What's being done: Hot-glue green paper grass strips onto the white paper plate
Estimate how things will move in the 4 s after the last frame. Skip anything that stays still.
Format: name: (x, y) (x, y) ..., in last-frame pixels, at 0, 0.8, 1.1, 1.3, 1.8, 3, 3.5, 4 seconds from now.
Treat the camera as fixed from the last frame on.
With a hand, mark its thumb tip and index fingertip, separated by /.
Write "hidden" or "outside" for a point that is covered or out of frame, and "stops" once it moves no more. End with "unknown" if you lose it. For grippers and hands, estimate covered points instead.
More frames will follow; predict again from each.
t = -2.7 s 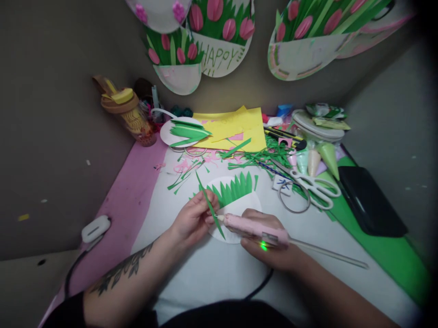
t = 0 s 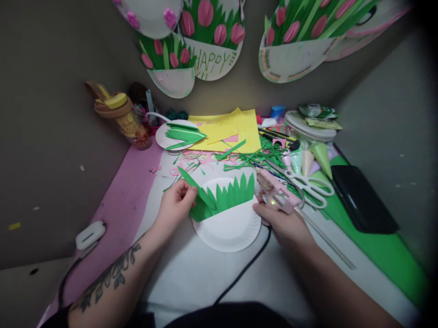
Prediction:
white paper plate with green grass: (227, 214) (225, 216) (225, 217) (225, 217) (227, 219) (231, 220) stops
green paper grass strip: (197, 189) (200, 189) (200, 188) (201, 189) (207, 195) (211, 200) stops
left hand: (197, 188)/(191, 197) (198, 191)/(195, 196) (198, 191)/(194, 196) (200, 191)/(195, 196) (210, 200)/(201, 206) (212, 209)/(207, 216) (212, 208)/(207, 215) (213, 211)/(209, 218)

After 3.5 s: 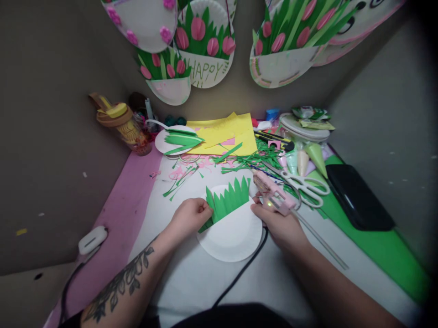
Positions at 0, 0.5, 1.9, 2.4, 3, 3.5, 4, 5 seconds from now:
pink hot glue gun: (274, 194) (273, 193) (271, 196) (267, 198) (265, 199) (273, 196) (292, 190) (290, 206)
white paper plate with green grass: (230, 221) (230, 222) (221, 220) (219, 225) (217, 227) (219, 218) (227, 198) (227, 200)
green paper grass strip: (210, 202) (210, 203) (190, 219) (187, 222) (185, 225) (186, 217) (193, 186) (191, 186)
left hand: (211, 210)/(206, 217) (212, 213)/(208, 221) (198, 193)/(202, 190) (199, 192)/(201, 193) (200, 191)/(201, 193) (190, 186)/(191, 181) (198, 196)/(183, 178) (206, 200)/(210, 204)
right hand: (252, 205)/(255, 196) (252, 204)/(254, 195) (249, 205)/(252, 199) (246, 209)/(249, 200) (244, 210)/(246, 200) (249, 205)/(253, 198) (261, 195)/(272, 185) (256, 203)/(262, 198)

